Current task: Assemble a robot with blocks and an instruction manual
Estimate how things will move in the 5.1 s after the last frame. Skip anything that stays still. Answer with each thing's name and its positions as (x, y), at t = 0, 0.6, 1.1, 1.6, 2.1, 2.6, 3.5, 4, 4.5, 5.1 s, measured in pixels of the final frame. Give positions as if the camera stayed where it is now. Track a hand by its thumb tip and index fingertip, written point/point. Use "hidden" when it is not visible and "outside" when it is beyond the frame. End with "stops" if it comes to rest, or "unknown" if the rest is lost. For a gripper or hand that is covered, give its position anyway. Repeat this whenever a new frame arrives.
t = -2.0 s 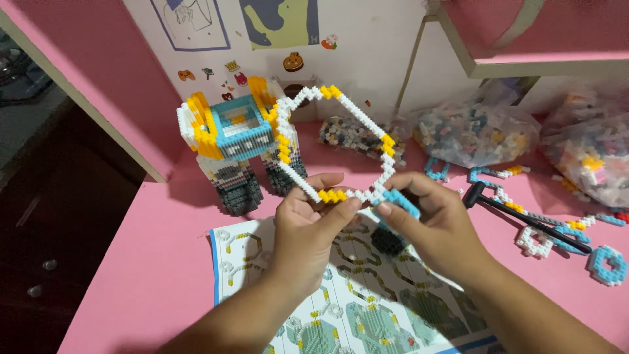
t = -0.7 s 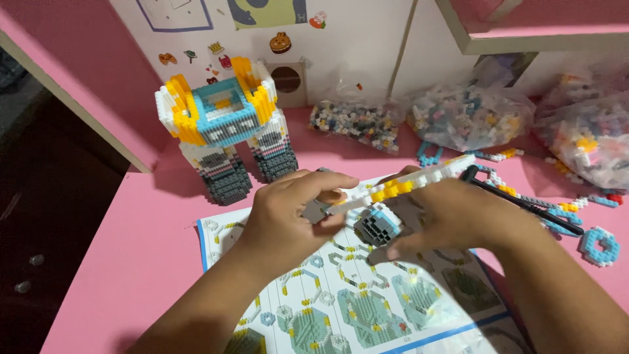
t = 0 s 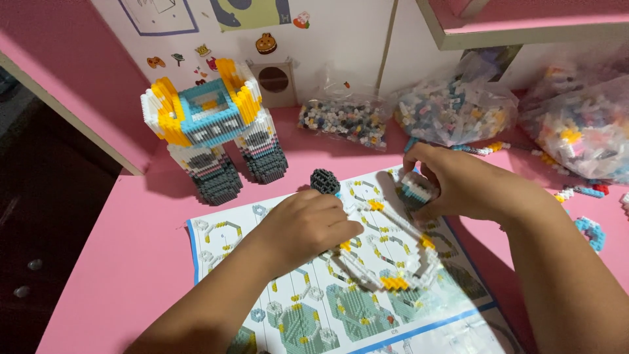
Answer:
large white and yellow block ring with gray-tipped arm: (371, 236) (377, 231) (377, 231) (313, 235) (314, 231) (314, 230) (266, 237) (261, 241) (256, 237) (225, 232)
hollow white, blue and gray block arm piece: (418, 189) (421, 179) (422, 179) (425, 184) (418, 196) (417, 195) (411, 196) (407, 202) (363, 211) (364, 212)
left hand: (339, 218)/(349, 230) (328, 236)/(336, 244) (332, 209)/(339, 166) (239, 249)/(256, 232) (394, 286)/(367, 202) (390, 273)/(377, 206) (333, 270)/(344, 217) (305, 301)/(311, 204) (297, 288)/(309, 207) (269, 267)/(277, 185)
right hand: (422, 223)/(411, 177) (422, 205)/(414, 164) (424, 210)/(416, 158) (424, 214)/(417, 170) (416, 229)/(416, 186) (406, 230)/(412, 190) (395, 232)/(405, 197) (410, 234)/(398, 193) (380, 235)/(349, 200) (373, 237)/(354, 196)

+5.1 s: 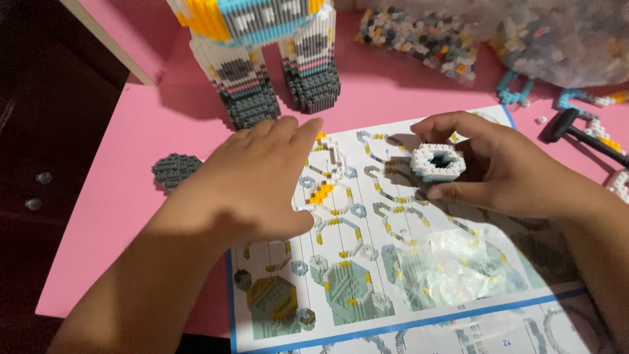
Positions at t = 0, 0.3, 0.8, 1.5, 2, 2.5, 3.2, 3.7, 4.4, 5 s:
large white and yellow block ring with gray-tipped arm: (260, 170) (260, 169) (233, 168) stops
hollow white, blue and gray block arm piece: (436, 164) (426, 177) (421, 187) (415, 194) (400, 182) (396, 183) (385, 193) (378, 204) (381, 187) (393, 204)
left hand: (306, 216)/(320, 117) (348, 221)/(336, 109) (371, 200)/(388, 169) (397, 239)/(406, 169) (391, 191)/(394, 165) (395, 203)/(396, 174) (384, 221)/(389, 181) (383, 232)/(389, 194) (391, 213)/(387, 179) (397, 229)/(400, 192)
right hand: (433, 195)/(417, 141) (425, 215)/(399, 161) (415, 223)/(393, 171) (413, 234)/(401, 176) (423, 212)/(405, 161) (419, 208)/(405, 169) (429, 216)/(408, 190) (548, 125)/(543, 110) (515, 123)/(539, 127) (438, 185)/(451, 190)

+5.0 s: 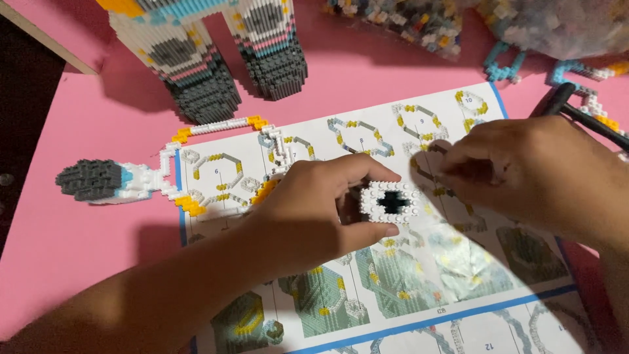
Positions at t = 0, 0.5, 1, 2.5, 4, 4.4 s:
hollow white, blue and gray block arm piece: (388, 203) (387, 206) (384, 208) (380, 192) (352, 212) (350, 212)
tiny white block: hidden (432, 178) (419, 205) hidden hidden hidden
left hand: (393, 232)/(396, 188) (392, 240)/(391, 191) (389, 243)/(389, 198) (386, 225)/(388, 192) (354, 239)/(364, 192) (360, 258)/(362, 181)
right hand: (438, 177)/(452, 181) (436, 184)/(428, 166) (428, 209)/(430, 206) (438, 185)/(411, 183) outside (623, 193)/outside

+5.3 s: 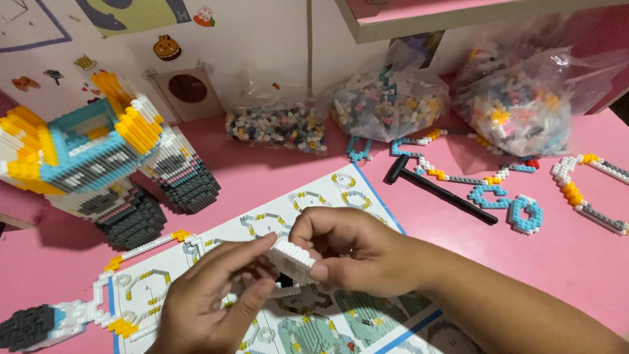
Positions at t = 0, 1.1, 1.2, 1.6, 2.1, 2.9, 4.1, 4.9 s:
small white block ring: (293, 259) (286, 250) (290, 250) (292, 244) (282, 245) (287, 252) (279, 237) (284, 252)
left hand: (269, 281)/(268, 236) (275, 260)/(269, 248) (281, 260)/(276, 237) (272, 256)/(278, 235) (284, 274)/(276, 215) (283, 267)/(280, 225) (269, 250)/(269, 199) (282, 264)/(284, 226)
right hand: (310, 267)/(305, 261) (295, 267)/(289, 254) (303, 256)/(297, 248) (303, 252)/(297, 245) (289, 269)/(287, 260) (295, 269)/(295, 260) (282, 270)/(283, 235) (289, 269)/(279, 263)

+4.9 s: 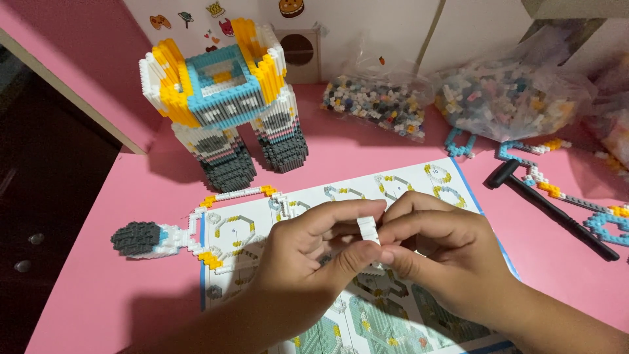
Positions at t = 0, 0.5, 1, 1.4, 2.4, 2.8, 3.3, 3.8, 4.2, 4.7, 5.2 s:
small white block ring: (369, 234) (371, 237) (382, 226) (370, 223) (373, 223) (373, 228) (375, 230) (375, 237) (386, 232) (382, 217) (378, 220)
left hand: (379, 247)/(381, 208) (376, 249)/(380, 207) (363, 237)/(370, 196) (371, 244)/(360, 191) (379, 243)/(380, 198) (376, 252)/(380, 204) (387, 253)/(385, 205) (387, 257)/(386, 215) (384, 258)/(376, 190) (376, 237)/(374, 227) (381, 242)/(371, 234)
right hand: (381, 254)/(370, 245) (383, 258)/(376, 246) (406, 212)/(391, 222) (381, 249)/(374, 234) (380, 242)/(383, 241) (382, 245)/(382, 244) (383, 251)/(381, 249) (385, 256)/(385, 255) (397, 239)/(397, 238) (388, 243)/(385, 235) (389, 246)/(387, 235)

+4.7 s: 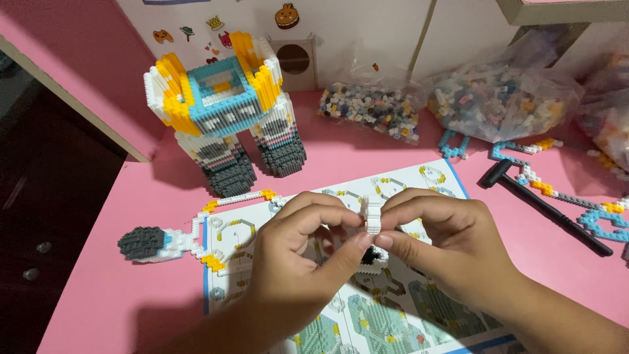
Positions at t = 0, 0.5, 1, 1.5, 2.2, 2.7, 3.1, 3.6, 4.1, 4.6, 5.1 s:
small white block ring: (371, 215) (368, 218) (367, 216) (365, 212) (365, 202) (362, 205) (359, 198) (365, 210) (367, 221) (370, 223) (368, 230)
left hand: (365, 235)/(364, 225) (369, 239)/(360, 232) (369, 236)/(363, 229) (357, 231)/(356, 228) (352, 219)/(353, 216) (360, 217)/(358, 214) (355, 209)/(351, 211) (373, 238)/(368, 177) (373, 244)/(376, 194) (371, 246)/(376, 195) (373, 254)/(370, 213)
right hand: (378, 241)/(375, 233) (379, 244)/(378, 234) (377, 238)/(378, 233) (372, 232)/(374, 233) (370, 224)/(371, 220) (366, 223)/(374, 227) (367, 215)/(371, 219) (380, 213)/(371, 211) (373, 239)/(371, 231) (373, 242)/(368, 230) (376, 239)/(373, 237)

